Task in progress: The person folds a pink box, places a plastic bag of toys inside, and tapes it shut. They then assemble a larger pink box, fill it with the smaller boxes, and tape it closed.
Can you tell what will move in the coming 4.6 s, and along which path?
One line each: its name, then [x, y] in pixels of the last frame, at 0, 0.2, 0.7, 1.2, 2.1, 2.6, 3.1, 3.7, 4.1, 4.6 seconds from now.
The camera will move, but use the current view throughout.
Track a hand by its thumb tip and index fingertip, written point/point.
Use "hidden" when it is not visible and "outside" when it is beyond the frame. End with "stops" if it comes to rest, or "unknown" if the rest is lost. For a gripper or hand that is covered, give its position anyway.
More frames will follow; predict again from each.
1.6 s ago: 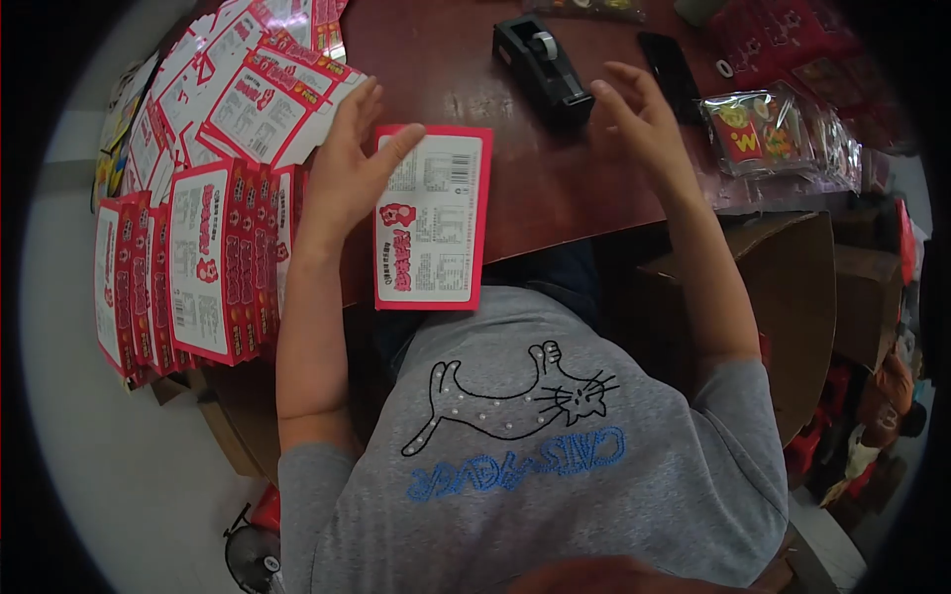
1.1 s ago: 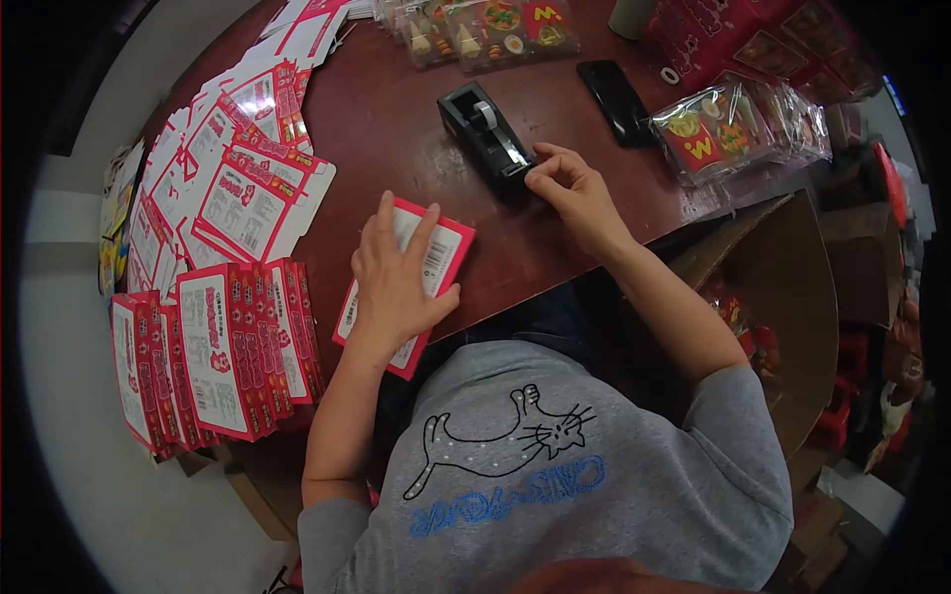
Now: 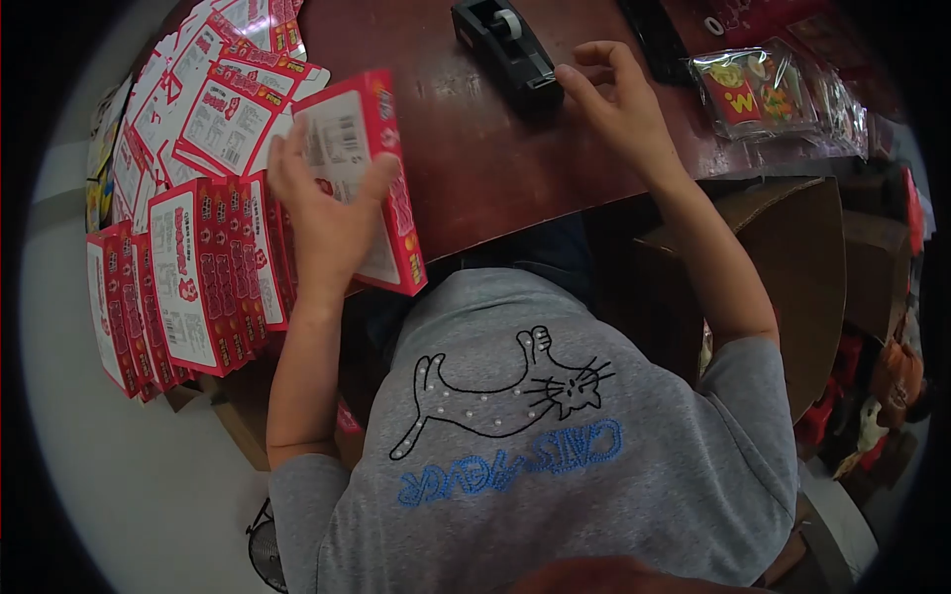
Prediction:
small pink box: [357, 181] [400, 176] [422, 179] [423, 196] [167, 266] [167, 284] stops
small pink box: [238, 116] [238, 116] [238, 116] [238, 116] [216, 122] [222, 105] [249, 62] [430, 147] [444, 209] [425, 225]
left hand: [388, 160]/[298, 120] [367, 216]/[303, 162] [473, 236]/[490, 184] [466, 241]/[499, 188] [200, 264]/[144, 236] [355, 196]/[316, 144] [210, 195]/[195, 153] [400, 142]/[368, 129] [407, 249]/[390, 196] [319, 202]/[308, 177]
right hand: [559, 72]/[571, 60] [540, 67]/[537, 68] [578, 125]/[583, 123] [524, 193]/[516, 166] [238, 126]/[266, 59] [250, 101]/[274, 45] [323, 19]/[327, 17] [464, 154]/[461, 128] [462, 121]/[452, 84] [439, 160]/[420, 136]

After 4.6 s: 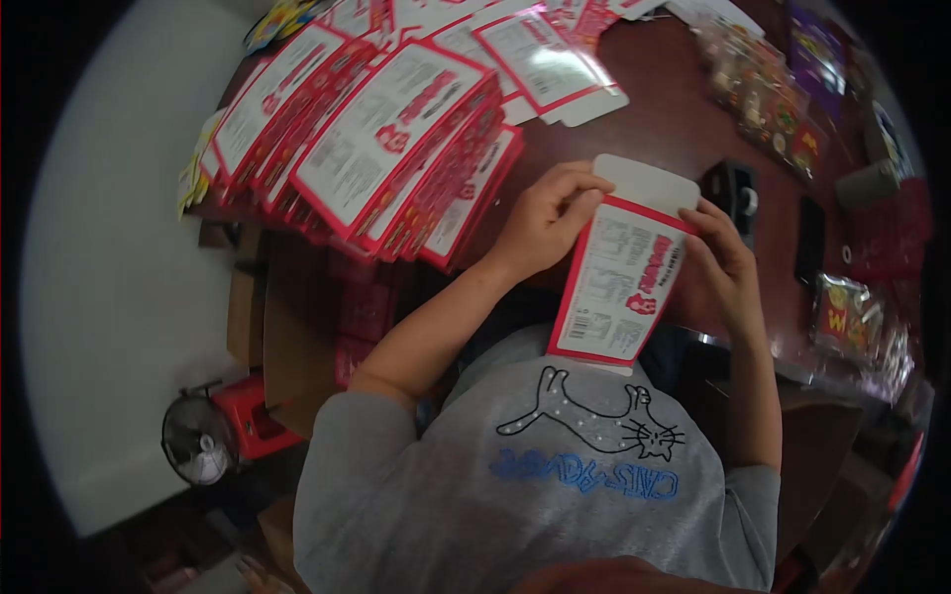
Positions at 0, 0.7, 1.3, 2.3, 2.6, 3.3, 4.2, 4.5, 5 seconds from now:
small pink box: [389, 137] [389, 137] [396, 108] [243, 105] [259, 105] [379, 127] stops
small pink box: [621, 275] [611, 293] [610, 237] [610, 237] [610, 237] [612, 239] [613, 241] [628, 211] [603, 238]
clear plastic pack of toy food: [782, 128] [782, 128] [783, 138] [830, 273] [834, 273] [842, 293] stops
clear plastic pack of toy food: [755, 92] [755, 92] [755, 92] [755, 92] [755, 92] hidden [766, 102] [772, 195] [752, 241]
left hand: [598, 203]/[599, 178] [632, 220]/[632, 209] [413, 181]/[384, 72] [130, 165]/[201, 75] [144, 167]/[214, 85] [583, 285]/[646, 288] [627, 304]/[672, 181] [665, 270]/[661, 138] [638, 298]/[655, 181]
right hand: [683, 245]/[679, 219] [696, 238]/[683, 233] [804, 158]/[810, 115] [847, 295]/[849, 283] [854, 291]/[856, 278] [760, 286]/[784, 270] [795, 133]/[787, 108] [791, 240]/[786, 214] [798, 304]/[845, 248]

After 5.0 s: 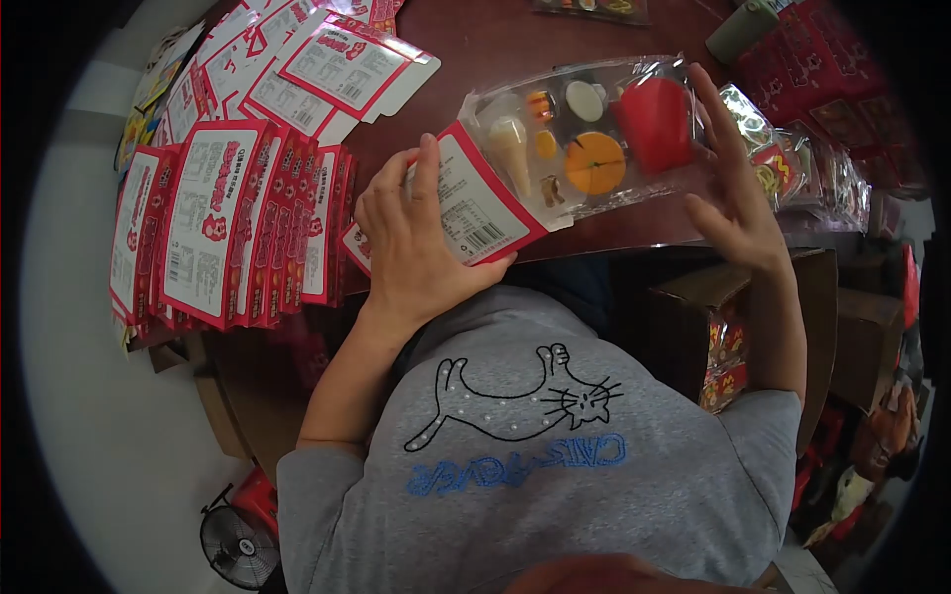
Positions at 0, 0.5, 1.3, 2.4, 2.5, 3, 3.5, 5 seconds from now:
small pink box: [449, 208] [469, 215] [496, 254] [508, 259] [511, 266] [484, 217] [484, 242] [496, 210]
clear plastic pack of toy food: [582, 137] [583, 158] hidden hidden hidden hidden hidden hidden
left hand: [499, 252]/[433, 136] [523, 255]/[464, 142] [467, 218]/[442, 157] [468, 178]/[462, 164] [479, 197]/[476, 180] [531, 197]/[490, 120] [504, 278]/[556, 217] [520, 273]/[563, 231]
right hand: [677, 177]/[704, 88] [624, 150]/[657, 68] [551, 205]/[543, 179] [553, 168]/[549, 169] [562, 183]/[555, 181] [617, 142]/[609, 146] [641, 193]/[643, 187] [640, 199]/[642, 193]

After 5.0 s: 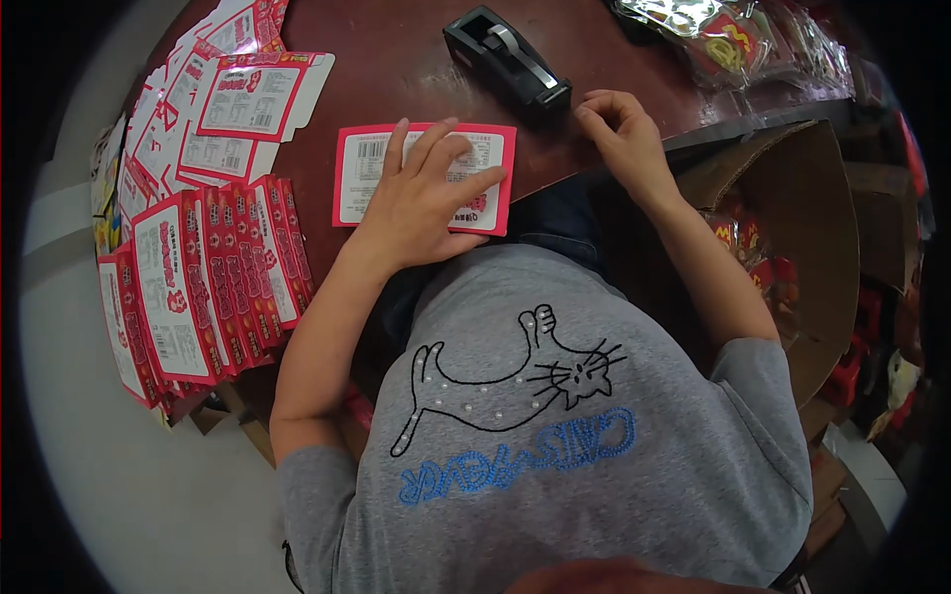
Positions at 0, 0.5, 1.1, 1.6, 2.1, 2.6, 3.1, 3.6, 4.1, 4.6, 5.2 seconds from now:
small pink box: [425, 178] [424, 180] [143, 253] [159, 276] [169, 285] [168, 296] stops
large pink and white display box: hidden hidden hidden outside outside outside outside hidden hidden [368, 27] outside
left hand: [473, 233]/[500, 175] [472, 233]/[502, 175] [169, 246]/[102, 227] [189, 277]/[133, 240] [194, 281]/[139, 233] [172, 253]/[122, 235] [268, 163]/[265, 148] outside unknown
right hand: [582, 113]/[585, 104] [521, 175]/[520, 152] [440, 127]/[443, 71] outside outside outside outside unknown

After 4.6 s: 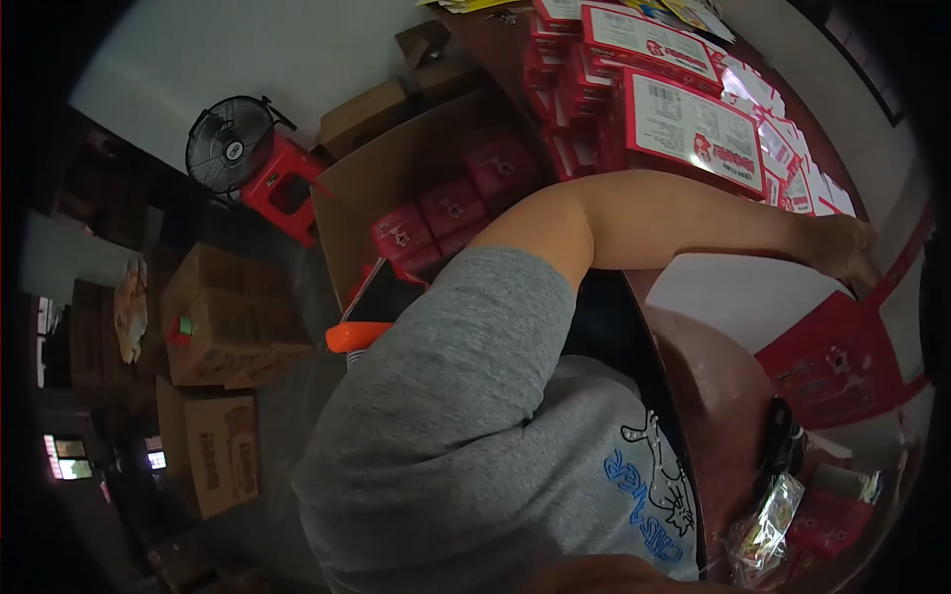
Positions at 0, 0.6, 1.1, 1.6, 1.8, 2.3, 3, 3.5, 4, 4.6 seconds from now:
large pink and white display box: [810, 356] [829, 420] [814, 399] [751, 368] [764, 374] [764, 356] [743, 342] [823, 390] [782, 316] [782, 316]
stack of small pink boxes: [684, 137] [684, 137] [684, 137] [684, 137] [684, 137] [684, 137] [684, 137] [684, 137] [684, 137] [679, 157]
left hand: [855, 296]/[865, 281] [860, 333]/[864, 279] [842, 264]/[831, 263] [728, 249]/[727, 250] [759, 360]/[792, 336] [753, 333]/[774, 316] [761, 294]/[781, 280] [869, 377]/[885, 367] [689, 326]/[700, 303] [653, 98]/[656, 112]

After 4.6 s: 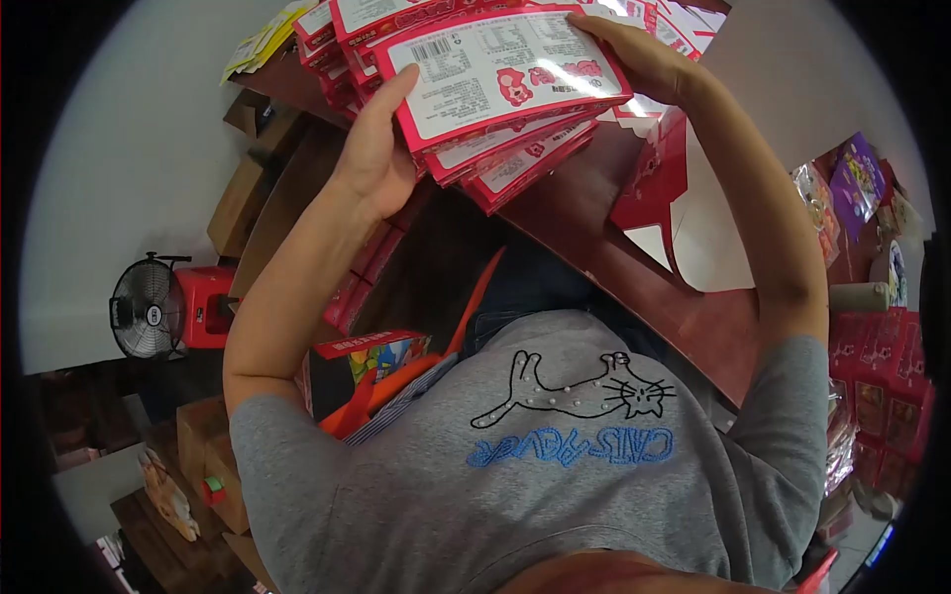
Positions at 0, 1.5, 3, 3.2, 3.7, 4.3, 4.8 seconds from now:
stack of small pink boxes: [502, 89] [703, 227] [711, 202] stops
stack of small pink boxes: [523, 163] [523, 163] [481, 139] [474, 132] [541, 127] [548, 125] [855, 198]
left hand: [413, 59]/[442, 62] [623, 193]/[670, 234] [405, 160]/[480, 184] [423, 190]/[471, 223] [508, 218]/[494, 102] [512, 221]/[530, 173] [655, 96]/[666, 25]
right hand: [554, 15]/[557, 38] [706, 160]/[700, 169] [536, 205]/[478, 112] [533, 184]/[497, 92] [547, 238]/[627, 118] [552, 234]/[622, 119] [739, 267]/[836, 169]

